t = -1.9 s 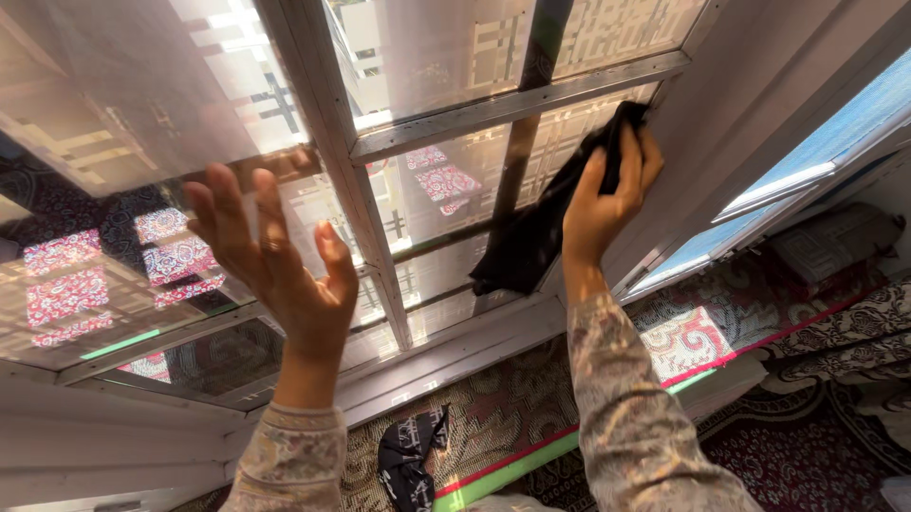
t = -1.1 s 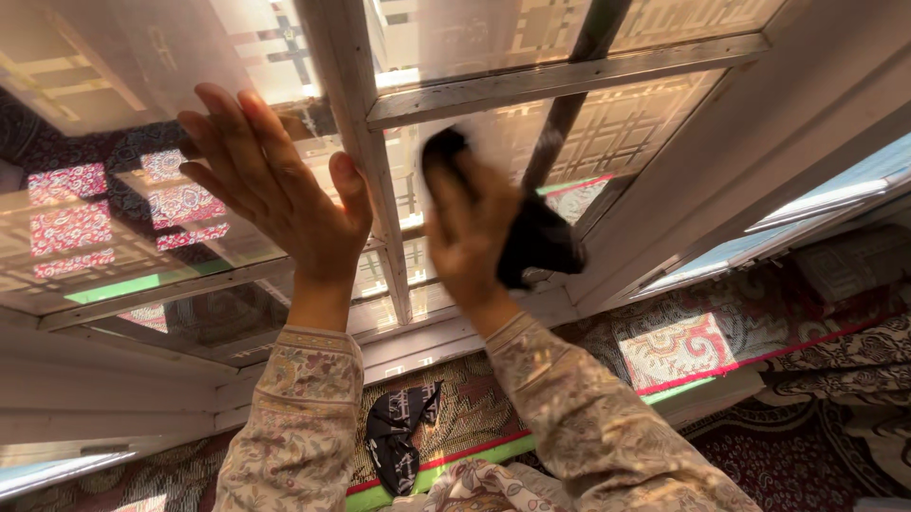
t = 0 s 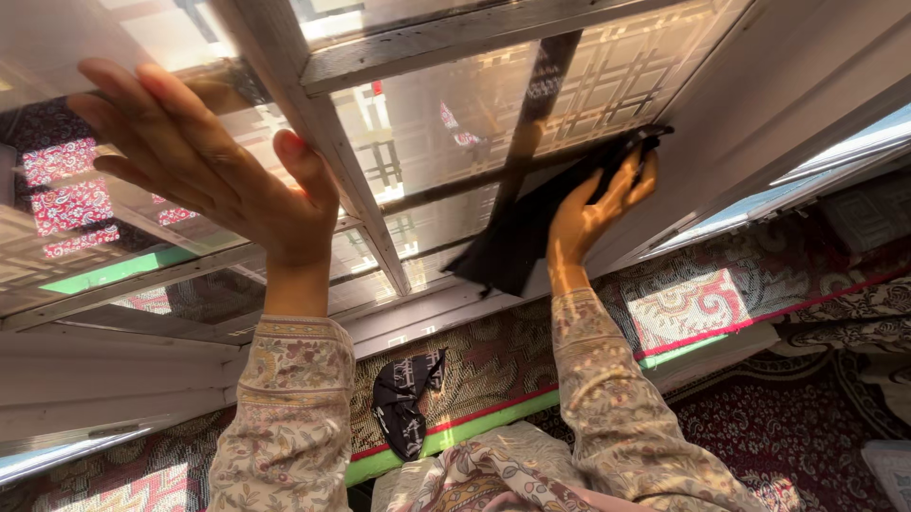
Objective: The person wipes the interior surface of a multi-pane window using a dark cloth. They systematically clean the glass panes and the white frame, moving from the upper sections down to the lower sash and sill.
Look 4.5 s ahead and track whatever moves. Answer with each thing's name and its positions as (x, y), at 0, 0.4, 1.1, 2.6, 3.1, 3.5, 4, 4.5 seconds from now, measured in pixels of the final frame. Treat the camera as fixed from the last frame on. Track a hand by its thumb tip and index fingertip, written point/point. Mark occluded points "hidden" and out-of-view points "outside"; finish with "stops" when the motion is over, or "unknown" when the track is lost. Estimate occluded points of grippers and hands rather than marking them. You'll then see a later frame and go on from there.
plain black cloth: (541, 216) (497, 222) (557, 189) (525, 240) (531, 243) (487, 240) (425, 264) (401, 293)
left hand: (282, 130)/(151, 82) (278, 129)/(142, 85) (322, 180)/(233, 152) (436, 282)/(418, 247) (432, 318)/(421, 285) (411, 328)/(400, 300) (365, 344)/(356, 320) (351, 353)/(343, 329)
right hand: (586, 169)/(621, 144) (528, 198)/(554, 168) (580, 174)/(618, 145) (528, 225)/(564, 204) (553, 227)/(582, 209) (497, 243)/(526, 227) (416, 273)/(442, 254) (409, 288)/(419, 270)

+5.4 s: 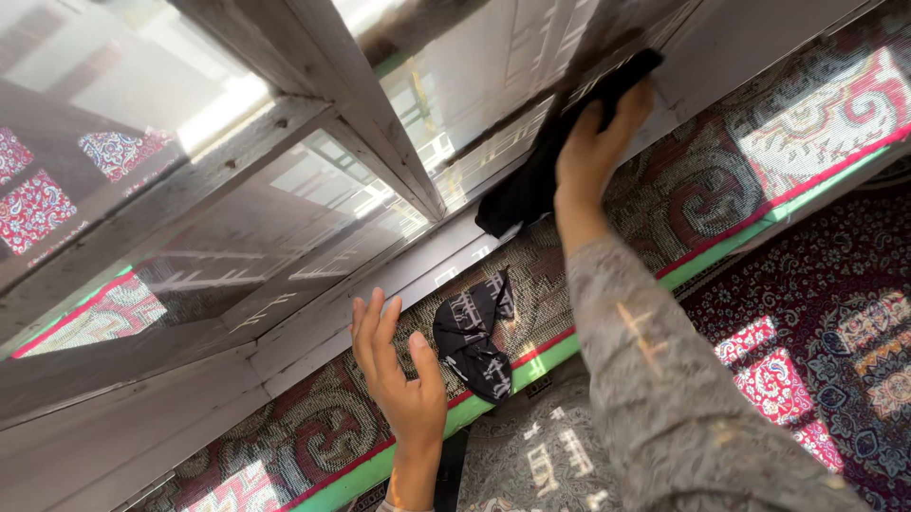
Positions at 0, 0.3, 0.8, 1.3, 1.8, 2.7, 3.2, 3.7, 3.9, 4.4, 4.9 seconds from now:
plain black cloth: (555, 149) (480, 184) (652, 100) (676, 81) (787, 66) hidden hidden outside hidden hidden hidden
left hand: (418, 336)/(397, 301) (430, 337)/(420, 301) (435, 340)/(428, 306) (424, 375)/(422, 333) (392, 504)/(407, 459) unknown
right hand: (590, 98)/(632, 56) (476, 195)/(478, 159) (566, 120)/(615, 74) outside unknown

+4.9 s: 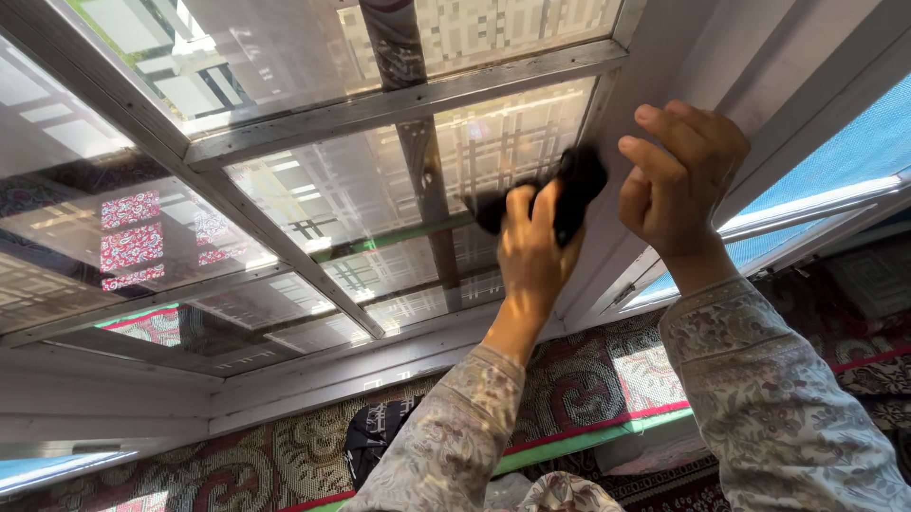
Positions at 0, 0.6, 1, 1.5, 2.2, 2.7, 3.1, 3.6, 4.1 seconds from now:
plain black cloth: (555, 196) (510, 153) (497, 276) (425, 235) (314, 236) (348, 236) (430, 275) (482, 196) (567, 146)
left hand: (577, 227)/(553, 188) (531, 197)/(527, 158) (504, 292)/(515, 265) (440, 264)/(426, 232) (334, 254)/(302, 231) (369, 245)/(340, 227) (442, 282)/(427, 254) (491, 221)/(473, 190) (560, 190)/(557, 154)
right hand: (640, 156)/(627, 144) (620, 286)/(625, 266) (619, 306)/(618, 286) (556, 312)/(553, 296) (500, 304)/(493, 288) (512, 311)/(506, 295) (546, 308)/(542, 289) (578, 315)/(573, 299) (604, 317)/(599, 303)

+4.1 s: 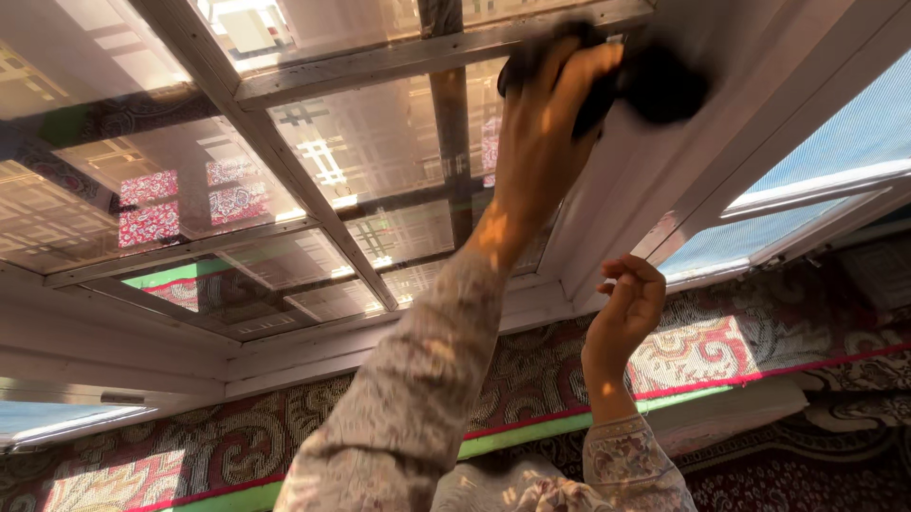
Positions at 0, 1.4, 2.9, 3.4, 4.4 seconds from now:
plain black cloth: (605, 78) (495, 305) (432, 250) (493, 252) (309, 239)
left hand: (592, 131)/(593, 86) (460, 287)/(478, 284) (305, 348)/(318, 340) (303, 345)/(315, 337) (242, 317)/(260, 303)
right hand: (628, 274)/(624, 260) (492, 295)/(523, 270) (410, 261)/(440, 257) (482, 251)/(521, 250) (299, 255)/(298, 229)

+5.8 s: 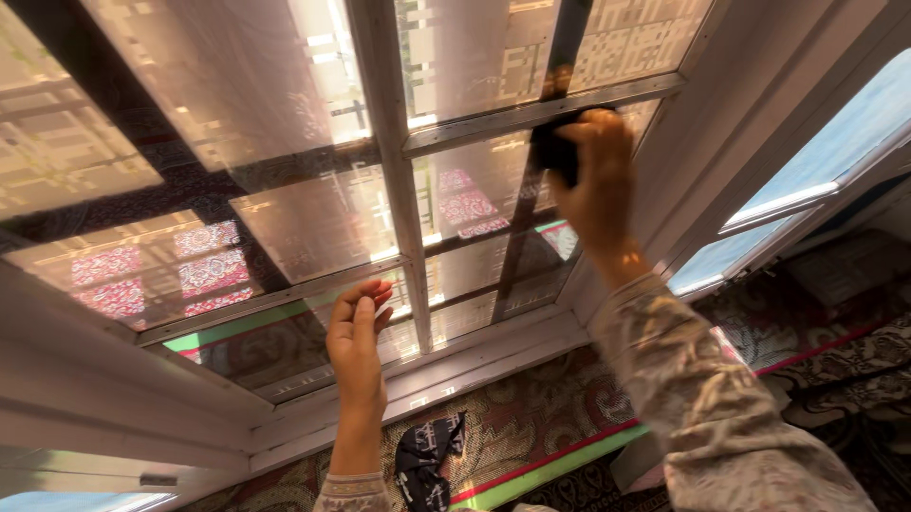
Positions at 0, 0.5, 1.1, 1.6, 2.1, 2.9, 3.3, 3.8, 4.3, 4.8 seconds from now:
plain black cloth: (567, 142) (601, 217) (564, 163) (470, 219) (430, 309) (433, 311) (545, 243) (514, 253) (418, 208) (614, 163)
left hand: (366, 297)/(378, 283) (413, 299)/(422, 288) (385, 313)/(396, 299) (349, 339)/(362, 327) (310, 396)/(323, 381) (300, 427)/(311, 412) (302, 421)/(314, 407) (337, 383)/(348, 371) (347, 375)/(359, 363) (346, 372)/(358, 360)
right hand: (545, 165)/(562, 133) (579, 232)/(606, 206) (535, 182)/(574, 161) (448, 238)/(468, 210) (408, 326)/(421, 307) (411, 328)/(426, 318) (536, 236)/(559, 224) (503, 257)/(513, 249) (413, 232)/(427, 209) (603, 154)/(635, 139)

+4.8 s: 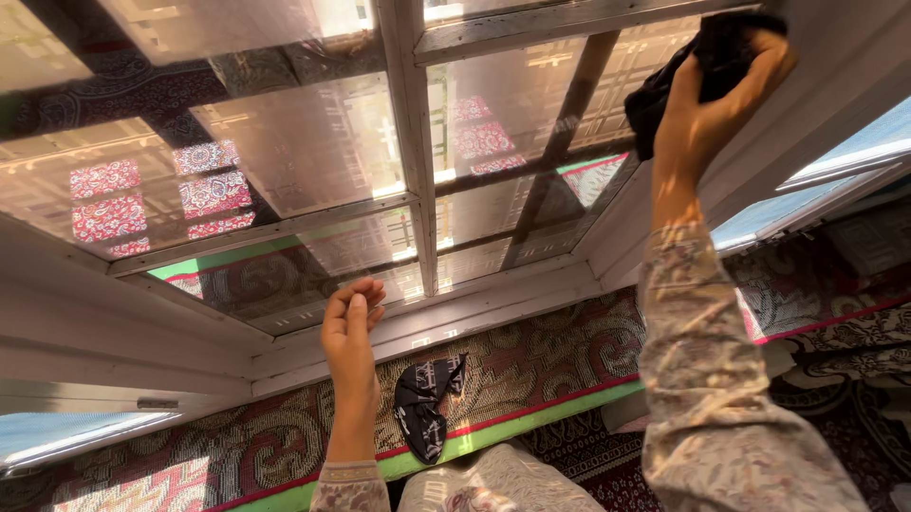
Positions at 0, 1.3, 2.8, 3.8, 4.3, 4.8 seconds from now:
plain black cloth: (700, 74) (598, 128) (524, 168) (522, 251) (602, 202) (480, 291)
left hand: (358, 298)/(371, 287) (278, 361)/(287, 347) (312, 358)/(323, 345) (377, 338)/(386, 329) (387, 346)/(395, 339) (400, 384)/(408, 377)
right hand: (689, 61)/(737, 42) (573, 143)/(633, 120) (497, 184)/(531, 169) (514, 247)/(532, 227) (596, 202)/(620, 186) (493, 278)/(510, 276)

